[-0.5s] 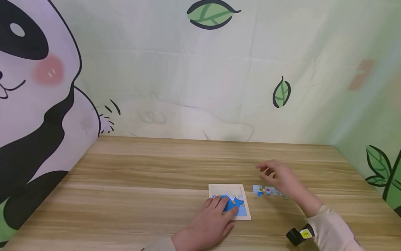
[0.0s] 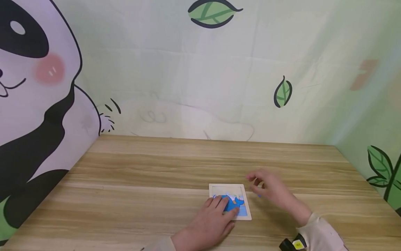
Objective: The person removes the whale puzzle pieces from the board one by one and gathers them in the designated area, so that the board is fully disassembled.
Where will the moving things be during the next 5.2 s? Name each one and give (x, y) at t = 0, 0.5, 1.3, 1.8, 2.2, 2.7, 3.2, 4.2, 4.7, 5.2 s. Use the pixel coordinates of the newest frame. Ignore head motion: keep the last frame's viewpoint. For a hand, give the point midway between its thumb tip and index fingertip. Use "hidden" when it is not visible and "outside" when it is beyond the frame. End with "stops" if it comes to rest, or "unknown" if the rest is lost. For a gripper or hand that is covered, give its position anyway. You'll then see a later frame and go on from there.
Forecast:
whale tail puzzle piece: (239, 202) (239, 202) (240, 200) (240, 200) (240, 200) (240, 199) (240, 198) (252, 188) (264, 187) (276, 190)
right hand: (242, 178) (237, 186) (231, 193) (231, 193) (231, 193) (231, 192) (232, 190) (244, 180) (255, 177) (266, 180)

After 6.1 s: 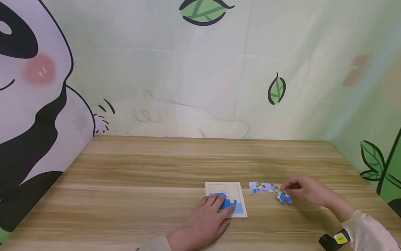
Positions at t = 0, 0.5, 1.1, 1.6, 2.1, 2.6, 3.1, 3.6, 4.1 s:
right hand: (274, 187) (274, 189) (273, 189) (265, 185) (247, 186) (233, 182) (222, 185) stops

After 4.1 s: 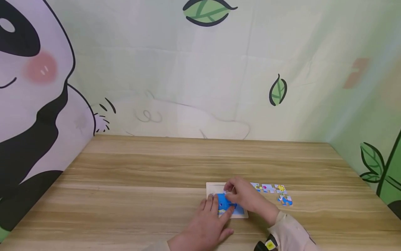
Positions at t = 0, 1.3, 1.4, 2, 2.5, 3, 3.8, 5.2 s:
blue cross-shaped whale body puzzle piece: (224, 199) (224, 198) (225, 198) (228, 195) (239, 190) (252, 188) (266, 194) (272, 201)
right hand: (221, 188) (219, 188) (218, 187) (222, 183) (232, 177) (242, 176) (257, 180) (261, 189)

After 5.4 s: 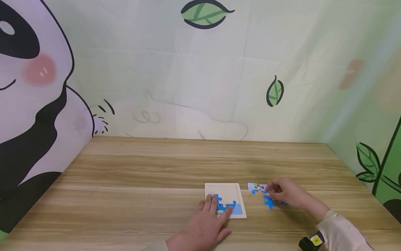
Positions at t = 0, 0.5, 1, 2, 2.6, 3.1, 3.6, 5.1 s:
whale head puzzle piece: (217, 198) (217, 198) (217, 198) (217, 198) (215, 200) (214, 200) (214, 200) (239, 189)
left hand: (228, 210) (228, 211) (232, 219) (233, 222) stops
right hand: (259, 189) (251, 185) (240, 184) (218, 188) (214, 191) (213, 190) (214, 189) (235, 179)

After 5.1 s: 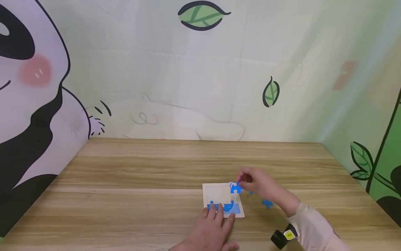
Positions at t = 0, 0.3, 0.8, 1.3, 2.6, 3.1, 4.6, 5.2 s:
whale head puzzle piece: (236, 188) (243, 190) (250, 192) (253, 197) (252, 198) (252, 198) hidden hidden
right hand: (233, 179) (238, 180) (246, 183) (248, 187) (247, 188) (245, 185) (229, 196) (229, 197)

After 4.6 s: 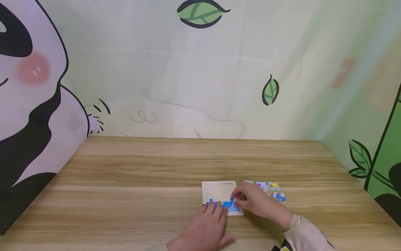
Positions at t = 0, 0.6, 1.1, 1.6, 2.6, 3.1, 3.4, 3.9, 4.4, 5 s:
light blue water corner puzzle piece: (233, 207) (233, 207) (233, 206) (238, 202) (263, 198) (272, 201) (278, 205) (285, 208) stops
right hand: (228, 194) (229, 195) (227, 193) (231, 188) (252, 185) (262, 188) (267, 191) (273, 194) (275, 196) (270, 195)

